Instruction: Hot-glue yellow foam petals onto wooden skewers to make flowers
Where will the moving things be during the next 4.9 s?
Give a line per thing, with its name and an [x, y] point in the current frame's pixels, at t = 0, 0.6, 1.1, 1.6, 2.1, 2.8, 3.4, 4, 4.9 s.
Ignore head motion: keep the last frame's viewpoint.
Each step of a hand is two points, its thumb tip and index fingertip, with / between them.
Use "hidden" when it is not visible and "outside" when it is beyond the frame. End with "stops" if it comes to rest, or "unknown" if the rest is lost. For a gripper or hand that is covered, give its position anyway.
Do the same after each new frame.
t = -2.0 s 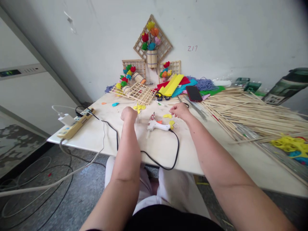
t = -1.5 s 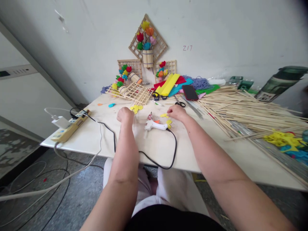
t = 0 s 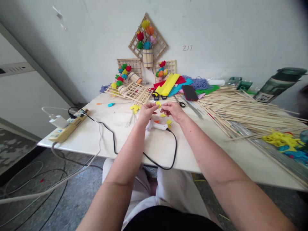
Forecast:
yellow foam petal: [158, 104] [160, 107] [162, 105] [158, 103] [156, 102] [155, 101] [152, 98] [156, 101] [164, 106]
thin skewer stem: hidden hidden hidden hidden hidden hidden [184, 95] [164, 103] [167, 102]
left hand: [160, 105]/[158, 107] [163, 109]/[160, 109] [165, 107]/[163, 109] [160, 103]/[159, 106] [158, 102]/[157, 105] [158, 101]/[157, 105] [154, 98]/[153, 102] [156, 103]/[156, 104] [167, 108]/[163, 111]
right hand: [161, 107]/[161, 109] [161, 106]/[162, 106] [164, 103]/[164, 104] [194, 106]/[192, 107] [198, 107]/[197, 107] [198, 108]/[197, 107] [185, 97]/[185, 96] [166, 106]/[166, 104] [169, 97]/[171, 98]

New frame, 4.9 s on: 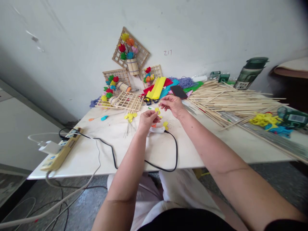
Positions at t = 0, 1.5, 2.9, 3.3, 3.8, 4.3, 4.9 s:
yellow foam petal: [157, 110] [153, 108] [147, 108] stops
thin skewer stem: [159, 106] [156, 106] [153, 111] stops
left hand: [160, 111]/[158, 115] [156, 109]/[154, 112] [150, 109]/[148, 110] [149, 109]/[149, 110] [150, 109]/[150, 111] [150, 109]/[150, 109] [150, 109]/[149, 111]
right hand: [160, 101]/[162, 101] [156, 102]/[158, 103] [152, 111]/[155, 113] [152, 114]/[154, 116] [152, 114]/[155, 115] [153, 114]/[155, 116] [152, 109]/[156, 112]

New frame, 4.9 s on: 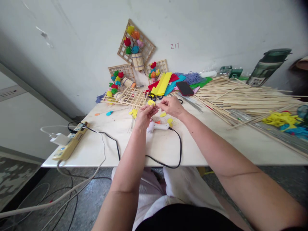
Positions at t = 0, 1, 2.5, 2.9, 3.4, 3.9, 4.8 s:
white hot glue gun: [157, 126] [157, 126] [157, 126] [157, 126] [155, 123] [165, 99] [165, 97]
yellow foam petal: [151, 103] [158, 106] [158, 103] [139, 99] [131, 100] [134, 100] [147, 104]
thin skewer stem: [156, 108] [162, 121] [158, 115] [144, 111] [138, 110] [140, 109] [150, 114]
left hand: [154, 104]/[153, 107] [162, 108]/[161, 111] [161, 107]/[160, 109] [143, 102]/[143, 104] [134, 102]/[134, 103] [137, 103]/[137, 103] [149, 107]/[148, 108]
right hand: [157, 105]/[161, 108] [158, 103]/[159, 104] [160, 98]/[161, 103] [157, 120]/[160, 116] [156, 130]/[157, 123] [167, 107]/[166, 105] [158, 103]/[163, 108]

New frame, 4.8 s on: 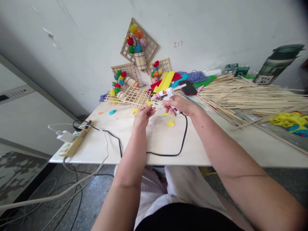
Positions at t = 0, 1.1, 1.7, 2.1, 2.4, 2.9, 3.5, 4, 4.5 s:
white hot glue gun: [167, 96] [166, 95] [166, 95] [166, 95] [166, 94] [166, 96] [156, 116] [153, 121] [157, 123]
yellow foam petal: [150, 103] [151, 103] [150, 103] [151, 103] [150, 102] [144, 101] [134, 99] [135, 99] [138, 98]
thin skewer stem: [153, 113] [153, 113] [153, 113] [154, 114] [152, 113] [147, 111] [142, 114] [141, 112] [144, 111]
left hand: [152, 106]/[151, 107] [152, 106]/[152, 107] [152, 106]/[152, 107] [152, 106]/[152, 107] [151, 106]/[151, 107] [145, 104]/[146, 104] [137, 102]/[137, 102] [137, 102]/[137, 102] [141, 102]/[141, 103]
right hand: [161, 102]/[166, 107] [160, 103]/[167, 108] [160, 104]/[168, 109] [160, 103]/[168, 108] [160, 101]/[168, 106] [160, 103]/[165, 106] [156, 118]/[160, 115] [154, 124]/[157, 121] [166, 108]/[167, 108]

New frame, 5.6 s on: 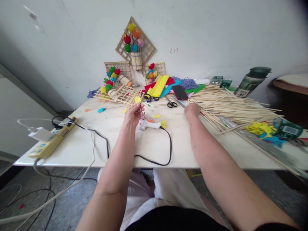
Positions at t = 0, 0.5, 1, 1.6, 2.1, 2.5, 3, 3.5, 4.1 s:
yellow foam petal: [138, 99] [137, 100] [137, 99] [137, 99] [137, 99] [148, 102] [153, 105] [150, 103] [151, 103]
thin skewer stem: [141, 112] [141, 113] [141, 112] [140, 112] [140, 112] [149, 115] [151, 118] stops
thin skewer stem: hidden hidden [188, 101] [188, 99] [175, 101] [160, 105] [158, 102] [154, 105] [154, 107]
left hand: [140, 104]/[140, 104] [140, 103]/[139, 104] [140, 103]/[139, 104] [140, 103]/[139, 104] [140, 104]/[139, 104] [150, 107]/[149, 108] [154, 110]/[153, 111] [151, 107]/[150, 108] [153, 107]/[152, 108]
right hand: [189, 107]/[190, 107] [189, 105]/[189, 105] [192, 100]/[192, 101] [195, 100]/[194, 100] [176, 99]/[179, 102] [163, 106]/[167, 109] [156, 104]/[161, 106] [156, 100]/[156, 103] [154, 105]/[155, 104]

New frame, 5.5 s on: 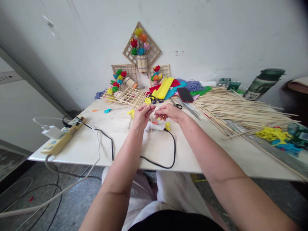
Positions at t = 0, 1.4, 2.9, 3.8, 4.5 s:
white hot glue gun: [154, 126] [154, 126] [154, 126] [152, 125] [161, 104]
yellow foam petal: [148, 101] [146, 102] [148, 102] [134, 100] [129, 101]
thin skewer stem: [151, 116] [150, 115] [152, 113] [138, 110] [134, 112]
thin skewer stem: [154, 113] [153, 111] [153, 113] [139, 110] [135, 112]
left hand: [151, 105]/[150, 106] [149, 105]/[148, 106] [151, 105]/[150, 106] [137, 102]/[137, 103] [133, 104]/[133, 103]
right hand: [154, 113]/[157, 116] [156, 111]/[157, 113] [153, 116]/[155, 118] [156, 132]/[157, 125] [162, 110]/[164, 106]

